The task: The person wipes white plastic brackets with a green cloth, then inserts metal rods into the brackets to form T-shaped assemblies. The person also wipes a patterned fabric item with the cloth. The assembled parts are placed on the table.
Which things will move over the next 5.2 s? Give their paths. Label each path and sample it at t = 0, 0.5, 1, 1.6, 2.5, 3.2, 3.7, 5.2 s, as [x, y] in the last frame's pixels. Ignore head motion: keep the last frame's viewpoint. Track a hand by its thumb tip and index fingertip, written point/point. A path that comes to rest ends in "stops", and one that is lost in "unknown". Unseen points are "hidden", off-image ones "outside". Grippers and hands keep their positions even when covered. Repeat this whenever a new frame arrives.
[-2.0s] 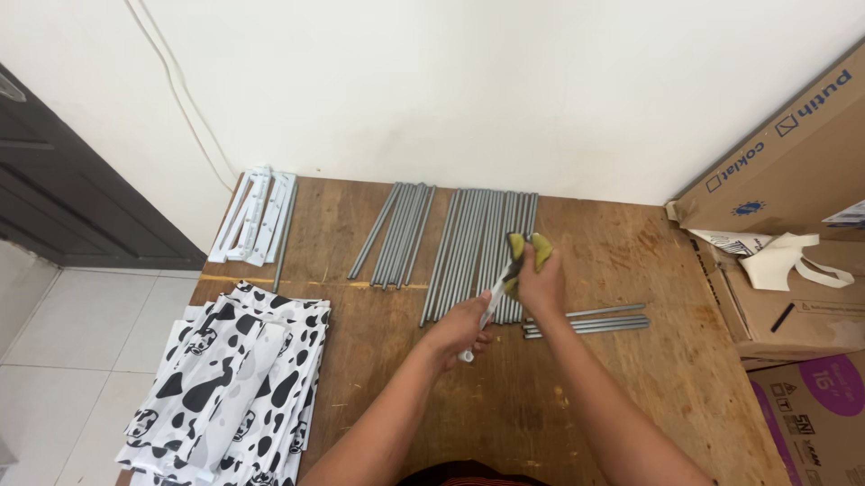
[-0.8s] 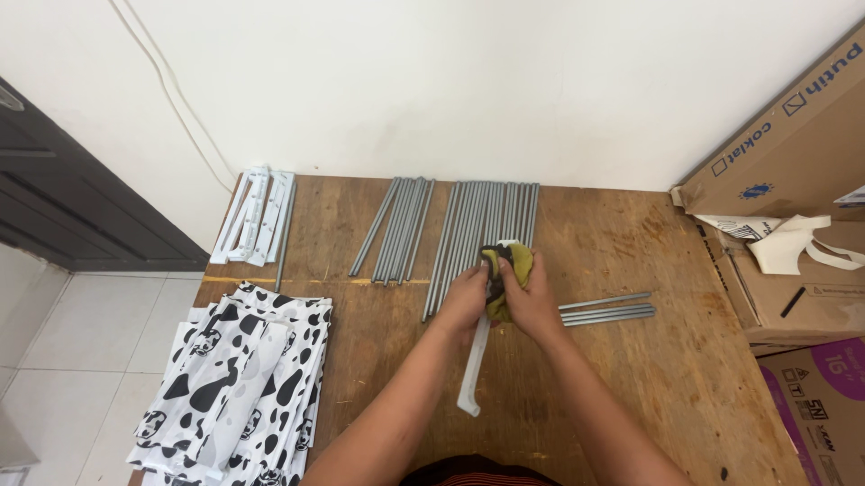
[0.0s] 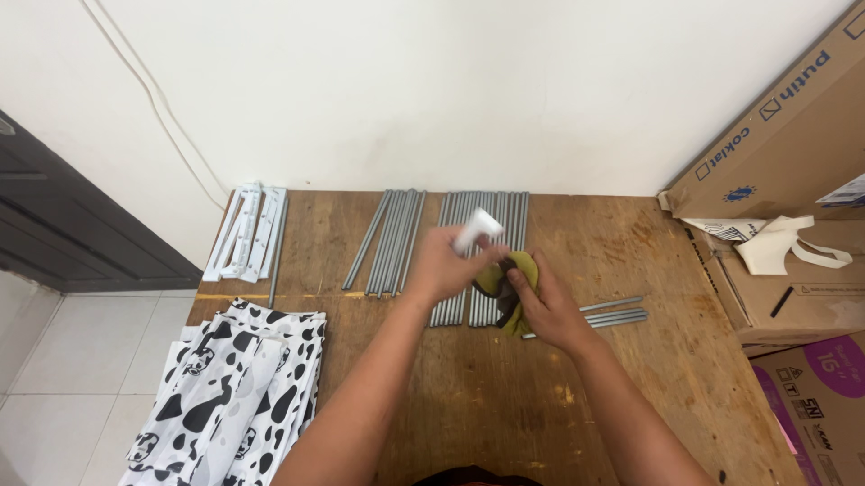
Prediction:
white plastic bracket: [462, 247] [476, 257] [478, 264] [460, 269] [449, 329] [444, 340] [445, 340] [494, 294]
green and dark cloth: [511, 286] [505, 301] [506, 299] [503, 302] [510, 296] [515, 283] [522, 276] [523, 264]
left hand: [502, 253]/[487, 255] [506, 260]/[500, 263] [501, 256]/[483, 290] [499, 270]/[500, 268] [485, 260]/[481, 295] [481, 270]/[486, 302] [473, 269]/[489, 299] [503, 299]/[503, 290]
right hand: [509, 271]/[510, 273] [508, 275]/[500, 272] [502, 276]/[504, 280] [509, 275]/[500, 278] [506, 279]/[508, 272] [512, 263]/[516, 255] [509, 270]/[508, 255] [504, 247]/[509, 255]

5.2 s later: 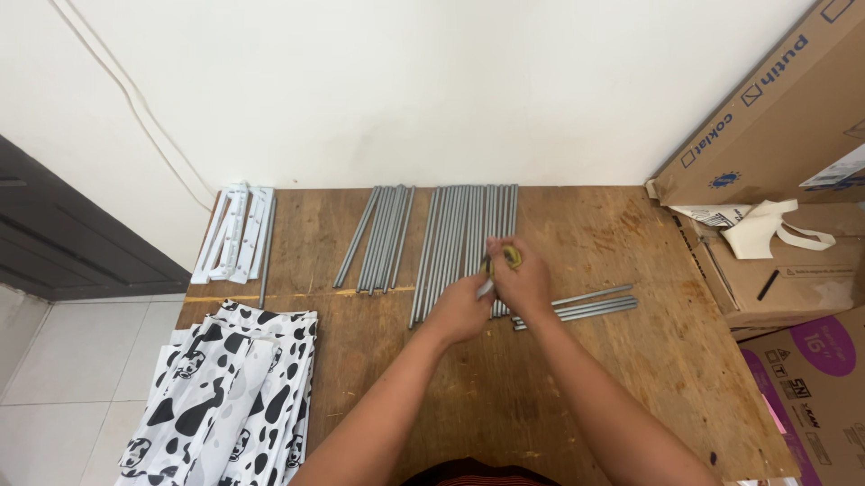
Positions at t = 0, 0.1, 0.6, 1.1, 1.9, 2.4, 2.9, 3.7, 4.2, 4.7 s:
white plastic bracket: [482, 289] [481, 294] [426, 296] [446, 293] [488, 268] [497, 272] [484, 258] [494, 252] [501, 283] [436, 281]
green and dark cloth: [510, 258] [508, 274] [591, 219] [516, 254] [499, 256] [514, 252] [478, 280] [482, 285] [524, 259] [487, 279]
left hand: [491, 293]/[492, 285] [488, 302]/[490, 297] [452, 273]/[457, 275] [449, 248]/[445, 247] [472, 279]/[465, 312] [478, 290]/[472, 326] [476, 287]/[462, 298] [473, 285]/[479, 271] [470, 330]/[480, 303] [458, 273]/[449, 279]
right hand: [491, 242]/[496, 250] [494, 245]/[496, 264] [615, 213]/[603, 200] [569, 227]/[522, 229] [510, 218]/[501, 239] [534, 208]/[513, 233] [475, 257]/[474, 274] [494, 252]/[487, 270] [531, 226]/[525, 236] [516, 246]/[496, 243]

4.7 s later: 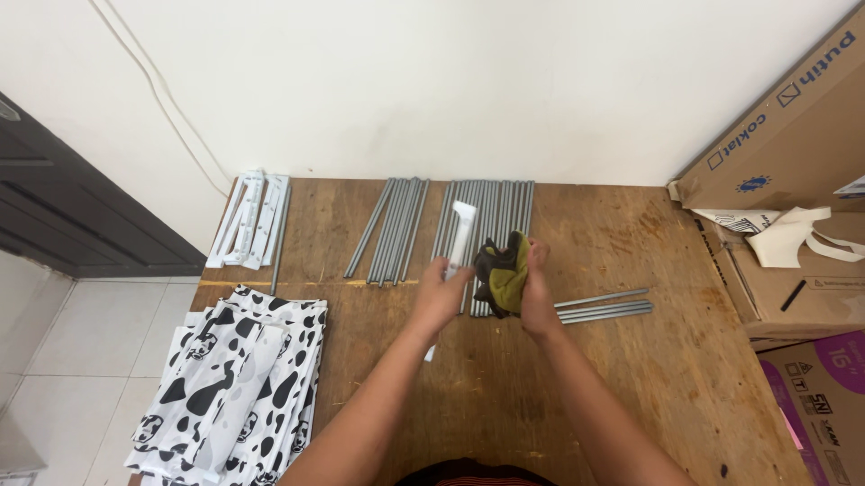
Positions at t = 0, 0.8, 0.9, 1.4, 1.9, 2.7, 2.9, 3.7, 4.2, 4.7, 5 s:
white plastic bracket: [450, 274] [449, 259] [451, 262] [448, 271] [446, 276] [454, 286] [462, 283] [469, 295] [476, 293] [478, 284] [477, 276]
green and dark cloth: [501, 274] [492, 293] [490, 295] [475, 288] [483, 302] [511, 287] [506, 288] [507, 285] [506, 286] [505, 283] [502, 294]
left hand: [473, 267]/[463, 272] [477, 260]/[473, 264] [479, 260]/[467, 264] [473, 257]/[455, 287] [476, 275]/[472, 279] [470, 277]/[459, 288] [475, 278]/[463, 274] [484, 290]/[475, 291] [468, 291]/[474, 313] [475, 284]/[476, 296] [477, 283]/[471, 293]
right hand: [533, 242]/[513, 238] [491, 270]/[487, 270] [482, 279]/[482, 281] [470, 282]/[472, 269] [483, 278]/[482, 287] [513, 270]/[514, 266] [505, 274]/[506, 265] [501, 283]/[501, 267] [507, 288]/[495, 276] [497, 273]/[497, 264] [495, 267]/[493, 263]

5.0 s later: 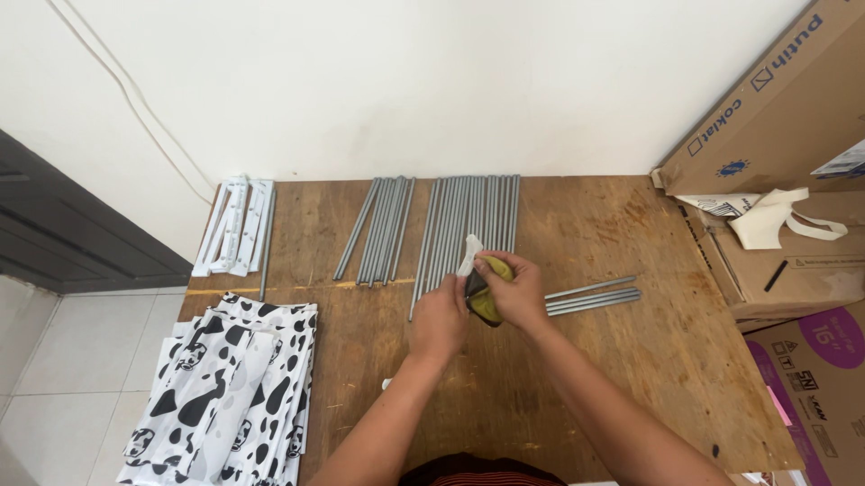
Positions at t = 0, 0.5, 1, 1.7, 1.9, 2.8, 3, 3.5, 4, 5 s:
white plastic bracket: [462, 271] [441, 298] [448, 300] [454, 306] [454, 304] [463, 302] [474, 289] [476, 288] [460, 272] [465, 277]
green and dark cloth: [488, 288] [489, 292] [483, 292] [483, 290] [481, 290] [489, 308] [497, 295] [501, 310] [503, 314] [480, 304]
left hand: [463, 278]/[457, 289] [444, 269]/[462, 271] [452, 267]/[467, 262] [457, 273]/[468, 270] [456, 273]/[469, 272] [469, 272]/[467, 277] [480, 284]/[479, 268] [477, 293]/[484, 270] [458, 268]/[469, 269] [462, 268]/[478, 275]
right hand: [479, 261]/[478, 257] [491, 261]/[486, 258] [472, 282]/[470, 271] [478, 292]/[471, 270] [478, 290]/[467, 272] [476, 281]/[477, 276] [486, 269]/[489, 263] [499, 277]/[492, 273] [499, 284]/[494, 280] [476, 303]/[471, 284]

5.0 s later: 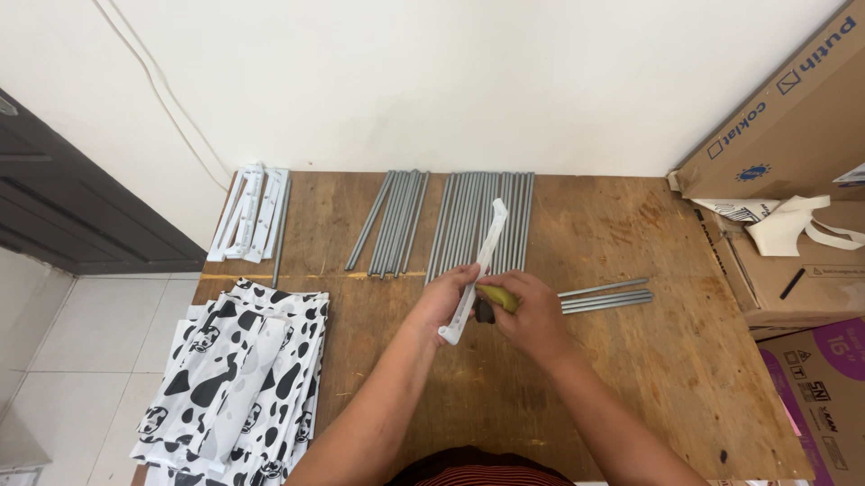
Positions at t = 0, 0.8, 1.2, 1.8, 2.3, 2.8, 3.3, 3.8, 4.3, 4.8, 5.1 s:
white plastic bracket: [477, 273] [490, 251] [483, 258] [485, 264] [475, 250] [473, 238] [467, 233] [487, 236] [464, 244] [506, 241] [466, 254]
green and dark cloth: [492, 300] [492, 322] [496, 301] [505, 295] [505, 295] [486, 310] [482, 307] [483, 335] [478, 318] [491, 341] [503, 350]
left hand: [475, 264]/[490, 271] [482, 248]/[487, 243] [470, 257]/[482, 255] [479, 283]/[492, 298] [463, 274]/[477, 270] [458, 264]/[481, 264] [460, 257]/[476, 259] [471, 259]/[475, 261] [457, 266]/[468, 271] [484, 266]/[485, 267] [454, 279]/[458, 289]
right hand: [488, 299]/[484, 280] [494, 285]/[481, 284] [484, 292]/[483, 280] [502, 295]/[497, 273] [493, 288]/[495, 277] [476, 307]/[474, 293] [476, 303]/[470, 288] [476, 303]/[468, 295] [471, 313]/[468, 295] [481, 304]/[469, 307] [497, 308]/[488, 323]

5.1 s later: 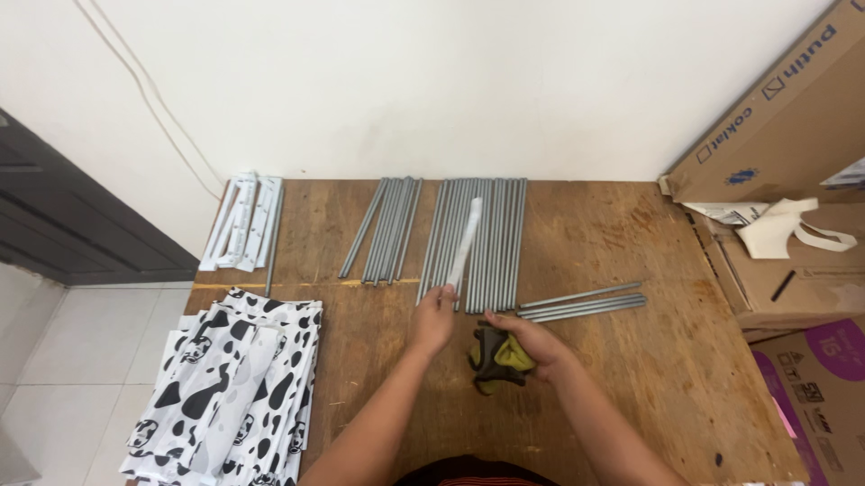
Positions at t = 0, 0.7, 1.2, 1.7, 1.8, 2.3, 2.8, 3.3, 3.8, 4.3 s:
white plastic bracket: [461, 259] [448, 298] [451, 304] [461, 308] [460, 308] [460, 301] [467, 261] [464, 259] [467, 251] [471, 254]
green and dark cloth: [499, 355] [621, 361] stops
gray metal rod: [582, 313] [582, 313] [582, 313] [582, 313] [582, 313] [584, 315] [586, 293] stops
left hand: [449, 284]/[453, 295] [452, 315]/[457, 313] [462, 327]/[463, 318] [468, 330]/[471, 320] [467, 330]/[471, 320] [467, 320]/[469, 314] [465, 276]/[483, 274] [469, 272]/[483, 274] [474, 271]/[486, 273] [481, 272]/[489, 276]
right hand: [493, 313]/[484, 328] [544, 342]/[557, 329] [528, 350]/[534, 345] [538, 326]/[534, 318] [536, 326]/[533, 319] [543, 323]/[537, 315] [517, 305]/[511, 295] [514, 314]/[509, 307] [515, 315]/[509, 310] [510, 318]/[500, 312]

